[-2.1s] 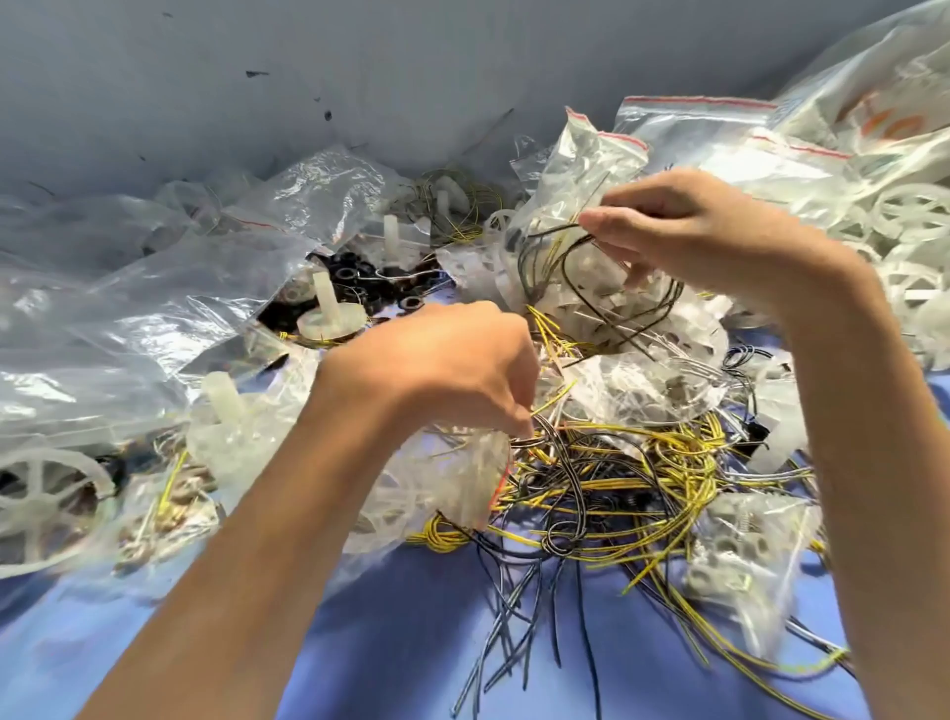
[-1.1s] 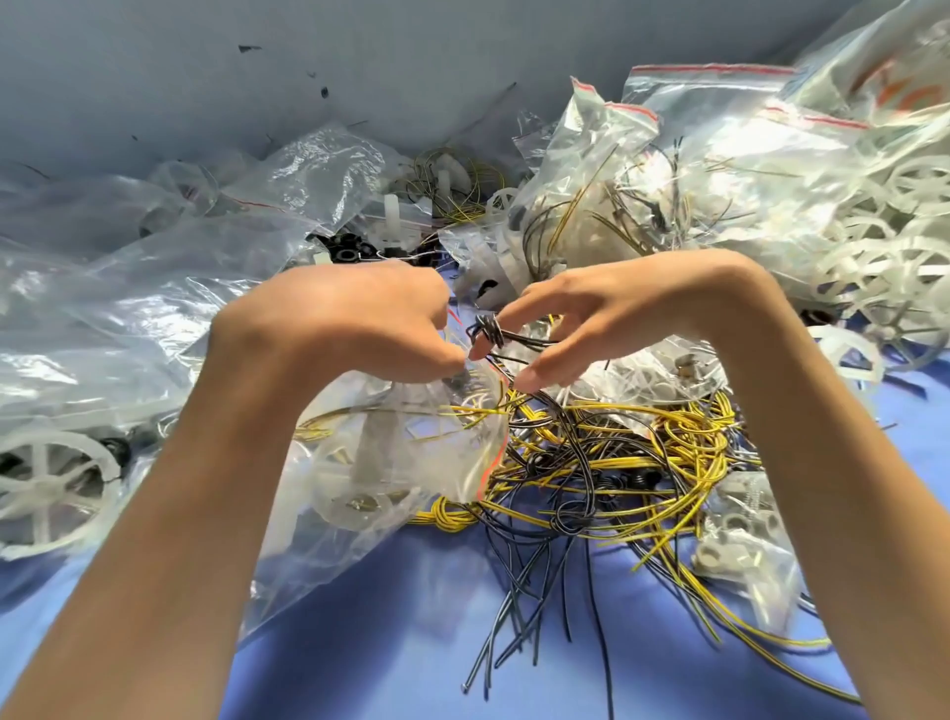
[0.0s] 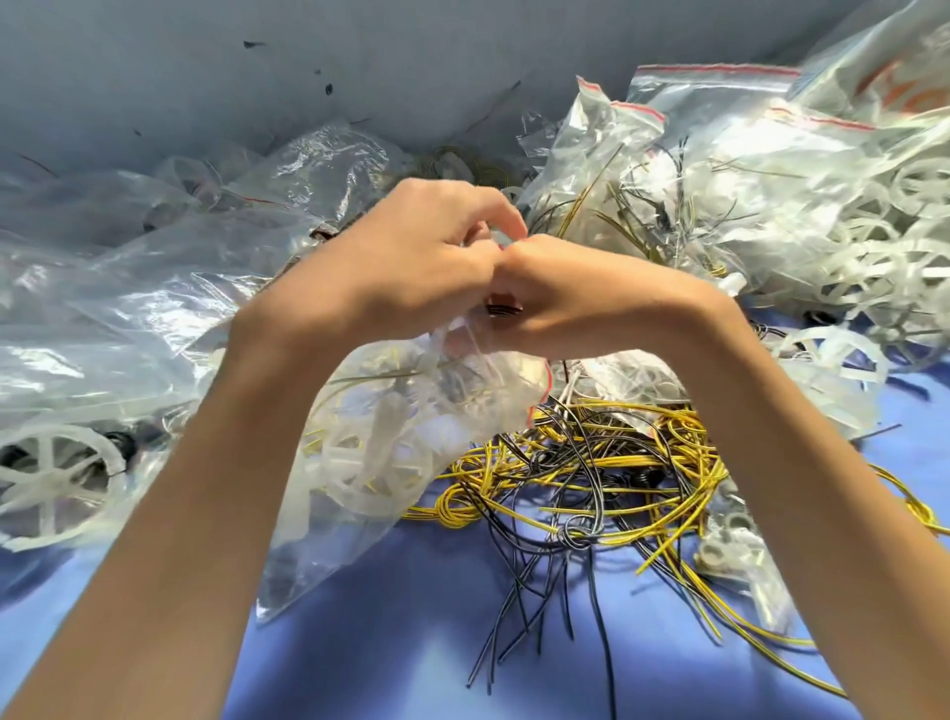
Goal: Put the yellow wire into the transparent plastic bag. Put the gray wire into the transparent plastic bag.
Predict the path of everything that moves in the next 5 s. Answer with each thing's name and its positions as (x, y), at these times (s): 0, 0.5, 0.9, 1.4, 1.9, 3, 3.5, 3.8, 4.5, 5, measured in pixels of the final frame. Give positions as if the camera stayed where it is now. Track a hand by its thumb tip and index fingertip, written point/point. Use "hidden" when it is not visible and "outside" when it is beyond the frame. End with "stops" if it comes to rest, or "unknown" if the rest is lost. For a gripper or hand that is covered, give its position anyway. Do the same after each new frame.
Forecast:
clear zip bag with white plastic wheels: (398, 438) (412, 417) (402, 407) (393, 404) (398, 402) (404, 400) (405, 402) (413, 409) (426, 411) (423, 411)
knotted black wire bundle: (502, 307) (398, 384) (397, 362) (380, 367) (376, 368) (382, 381) (382, 385) (386, 392) stops
knotted gray wire bundle: (716, 334) (716, 334) (716, 334) (716, 334) (716, 334) (716, 334) (699, 318) (638, 277) hidden (548, 227)
left hand: (502, 245)/(534, 241) (542, 226)/(586, 223) (484, 215)/(528, 208) (471, 206)/(517, 199) (462, 215)/(510, 208) (477, 232)/(497, 242) (473, 228)/(491, 240) (507, 261)/(530, 282) (561, 280)/(498, 303) (524, 266)/(486, 293)
right hand: (449, 338)/(468, 349) (427, 393)/(401, 387) (471, 308)/(469, 354) (489, 351)/(435, 293) (491, 340)/(491, 347) (653, 335)/(652, 314) (643, 292)/(624, 286) (593, 223)/(580, 203) (548, 166)/(535, 136) (534, 183)/(518, 144)

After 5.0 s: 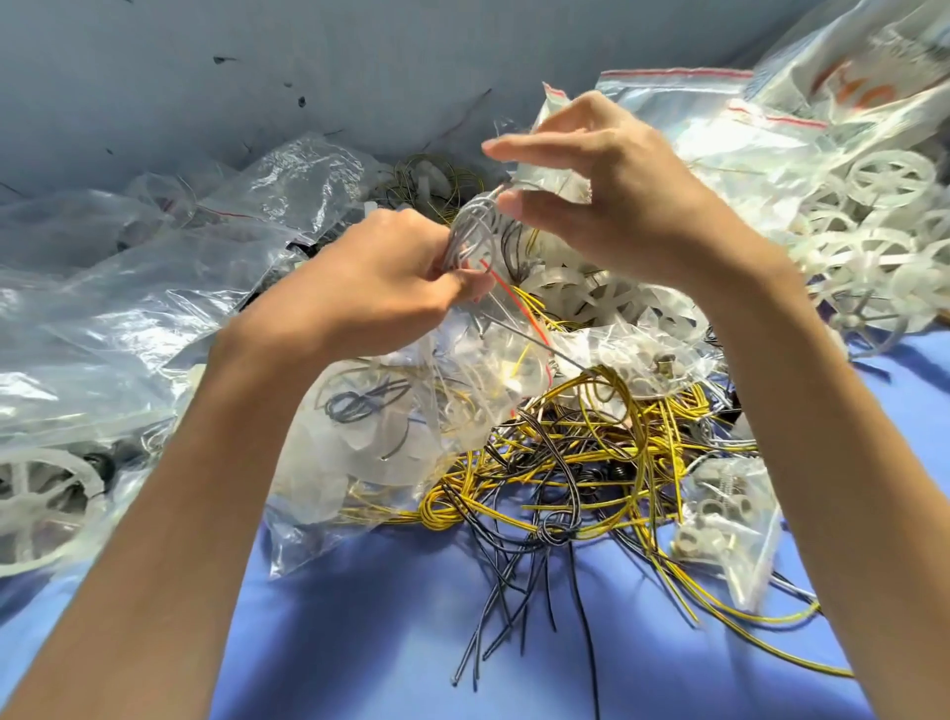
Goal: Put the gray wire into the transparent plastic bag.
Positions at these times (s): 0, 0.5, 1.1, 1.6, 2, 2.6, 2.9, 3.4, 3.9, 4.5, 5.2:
clear zip bag with white plastic wheels: (401, 416) (397, 414) (392, 418) (388, 417) (384, 416) (390, 413) (389, 411) (381, 409) (381, 406) (380, 410) (377, 414)
knotted gray wire bundle: (475, 238) (497, 236) (512, 235) (465, 222) (469, 246) (473, 321) (436, 346) (417, 346) (420, 366) (408, 382) (399, 370)
left hand: (493, 270)/(458, 298) (488, 270)/(449, 297) (513, 282)/(475, 312) (469, 241)/(430, 288) (484, 265)/(485, 291) (477, 245)/(523, 247) (473, 241)/(518, 242) (445, 224)/(495, 228) (450, 230)/(499, 230) (443, 232)/(495, 234) (452, 257)/(510, 266)
right hand: (497, 190)/(482, 152) (541, 212)/(530, 214) (555, 199)/(544, 203) (490, 243)/(463, 266) (483, 263)/(428, 209) (495, 370)/(486, 362) (492, 310)/(493, 345) (449, 326)/(473, 341) (459, 338)/(468, 351) (507, 373)/(429, 374) (459, 322)/(472, 344)

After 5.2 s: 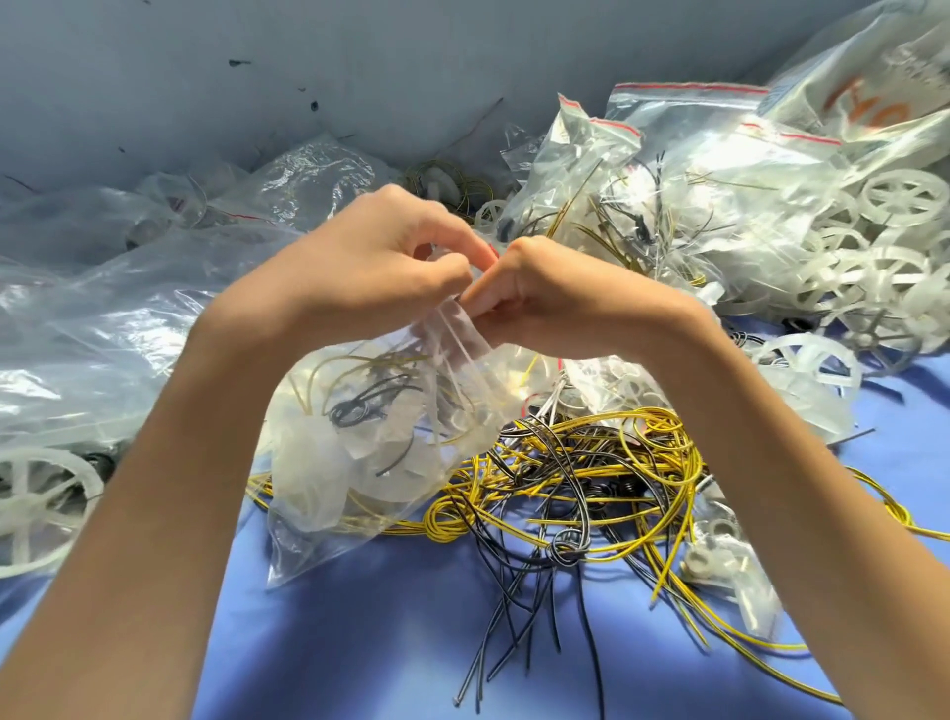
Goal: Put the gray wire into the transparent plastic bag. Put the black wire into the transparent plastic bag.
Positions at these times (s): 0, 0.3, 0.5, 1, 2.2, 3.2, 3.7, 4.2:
clear zip bag with white plastic wheels: (386, 423) (388, 424) (391, 436) (385, 454) (384, 439) (374, 449) stops
knotted black wire bundle: (364, 408) (359, 409) (358, 415) hidden hidden hidden hidden (326, 409)
knotted gray wire bundle: (408, 379) (398, 391) (410, 392) (436, 419) hidden (427, 391) (428, 390) (419, 394)
small clear bag of metal parts: (612, 386) (612, 386) (612, 386) (612, 386) (590, 317) (578, 352) (590, 356) (589, 368)
left hand: (467, 266)/(525, 277) (471, 278)/(520, 268) (464, 338)/(483, 315) (424, 415)/(408, 395) (395, 377)/(414, 352) (424, 384)/(418, 359) (420, 389)/(400, 375) (414, 395)/(399, 379)
right hand: (470, 331)/(482, 354) (436, 350)/(446, 366) (502, 329)/(454, 322) (521, 377)/(493, 348) (501, 365)/(484, 344) (509, 374)/(564, 383) (517, 369)/(549, 386) (519, 347)/(539, 347)

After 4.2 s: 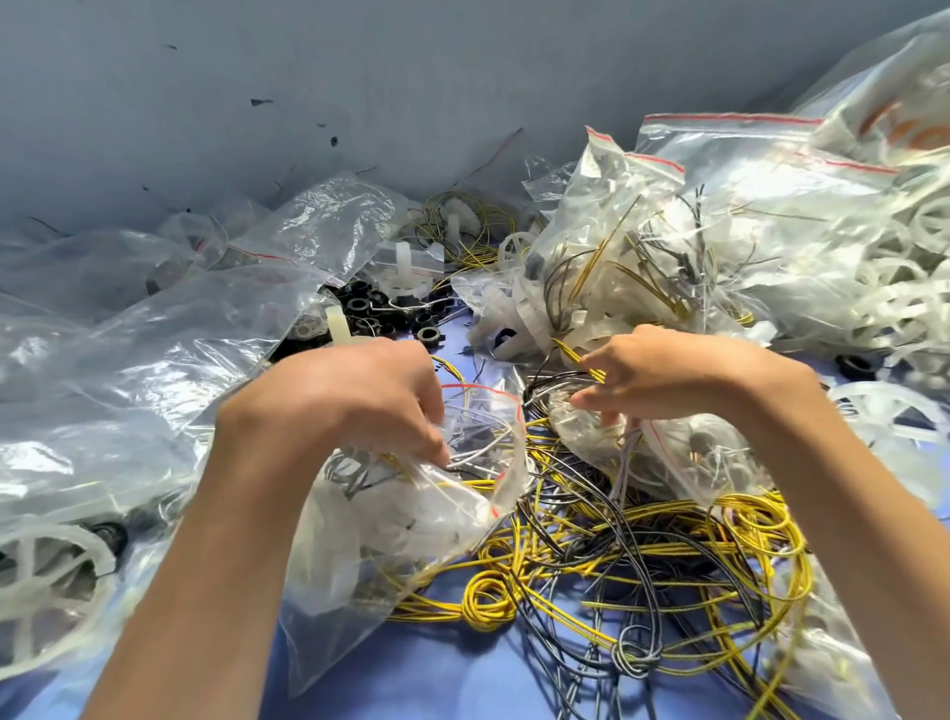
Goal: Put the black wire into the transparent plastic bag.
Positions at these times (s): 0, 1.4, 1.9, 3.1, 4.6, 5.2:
clear zip bag with white plastic wheels: (401, 512) (404, 517) (396, 522) (421, 499) (473, 486) (482, 474)
knotted black wire bundle: (353, 472) hidden hidden hidden (451, 521) (465, 518)
knotted gray wire bundle: (453, 453) (469, 463) hidden (421, 496) (484, 478) (490, 498)
small clear bag of metal parts: (665, 450) (733, 451) stops
left hand: (448, 455)/(430, 434) (458, 470)/(452, 435) (466, 439)/(475, 433) (420, 487)/(406, 447) (480, 450)/(440, 435) (472, 444)/(427, 411)
right hand: (559, 398)/(578, 395) (539, 431)/(546, 412) (497, 392)/(482, 415) (509, 491)/(485, 431) (548, 324)/(561, 370) (594, 343)/(581, 378)

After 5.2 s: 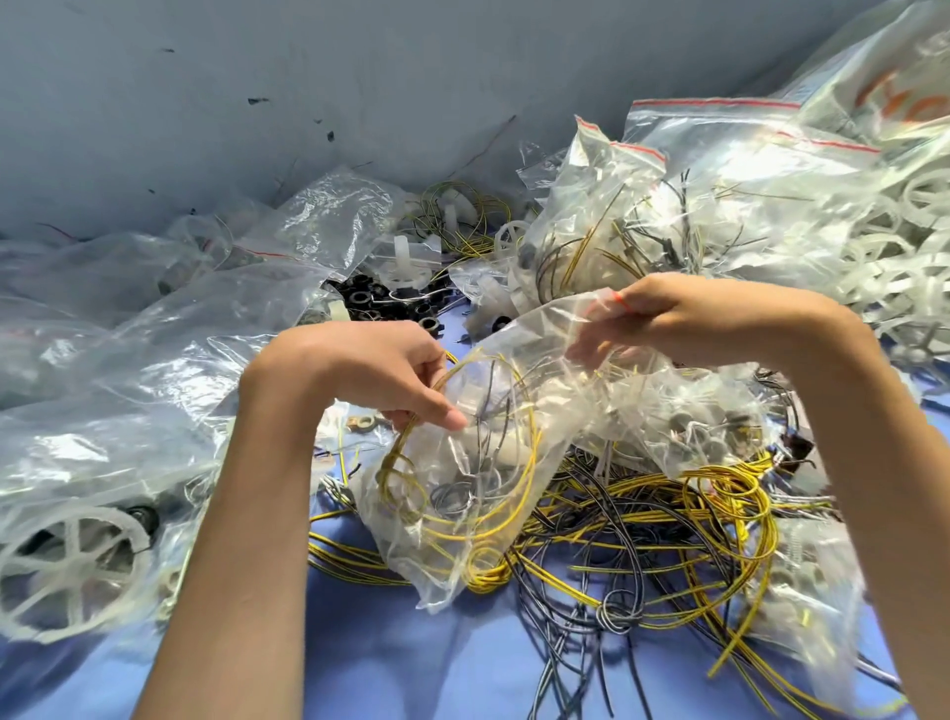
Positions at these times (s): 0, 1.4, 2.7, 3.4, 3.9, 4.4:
clear zip bag with white plastic wheels: (475, 453) (476, 470) (474, 463) (466, 466) (460, 516) (460, 512)
knotted black wire bundle: (460, 493) (453, 504) (449, 500) (445, 506) (443, 576) (446, 586)
knotted gray wire bundle: (482, 475) (483, 470) (482, 470) (474, 473) (475, 539) (475, 549)
left hand: (466, 426)/(423, 397) (483, 413)/(424, 429) (489, 412)/(447, 407) (474, 412)/(445, 409) (485, 431)/(421, 445) (509, 410)/(481, 367)
right hand: (576, 328)/(566, 362) (561, 352)/(633, 362) (579, 350)/(591, 366) (576, 357)/(627, 375) (547, 370)/(547, 387) (546, 383)/(533, 385)

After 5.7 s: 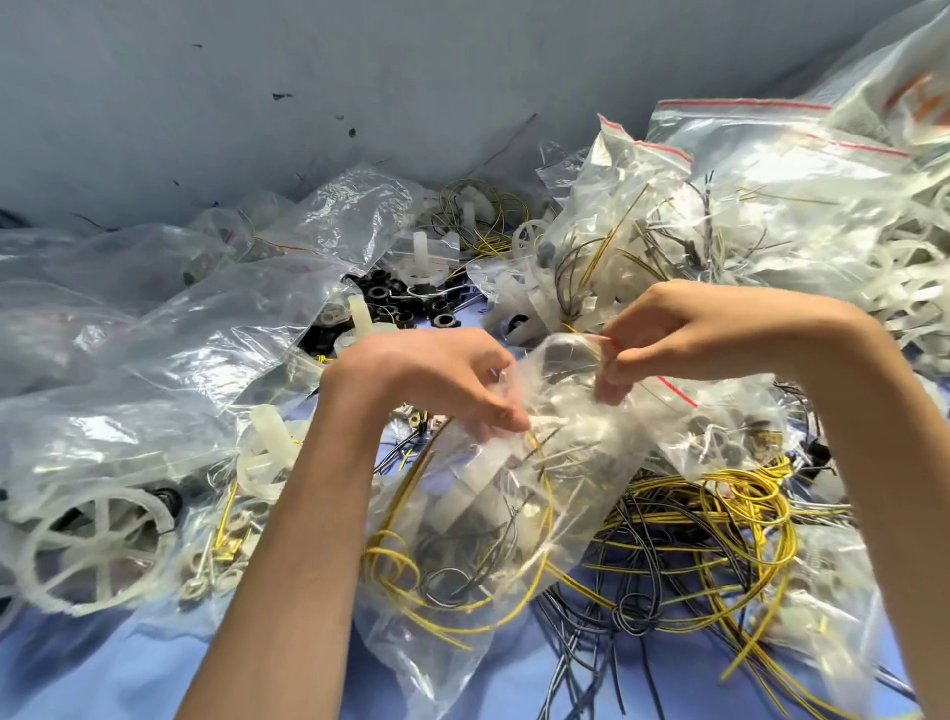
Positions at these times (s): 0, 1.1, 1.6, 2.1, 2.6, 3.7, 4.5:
clear zip bag with white plastic wheels: (490, 505) (498, 410) (446, 374) (386, 334) (432, 426) (467, 428) (407, 406)
small black plastic ring: hidden hidden hidden hidden hidden (547, 382) (483, 377)
left hand: (531, 427)/(506, 420) (499, 377)/(496, 385) unknown
right hand: (600, 375)/(593, 398) (588, 311)/(585, 341) (574, 339)/(542, 276) (530, 368)/(526, 376) (470, 320)/(460, 329) (531, 398)/(504, 374) (484, 382)/(467, 382)

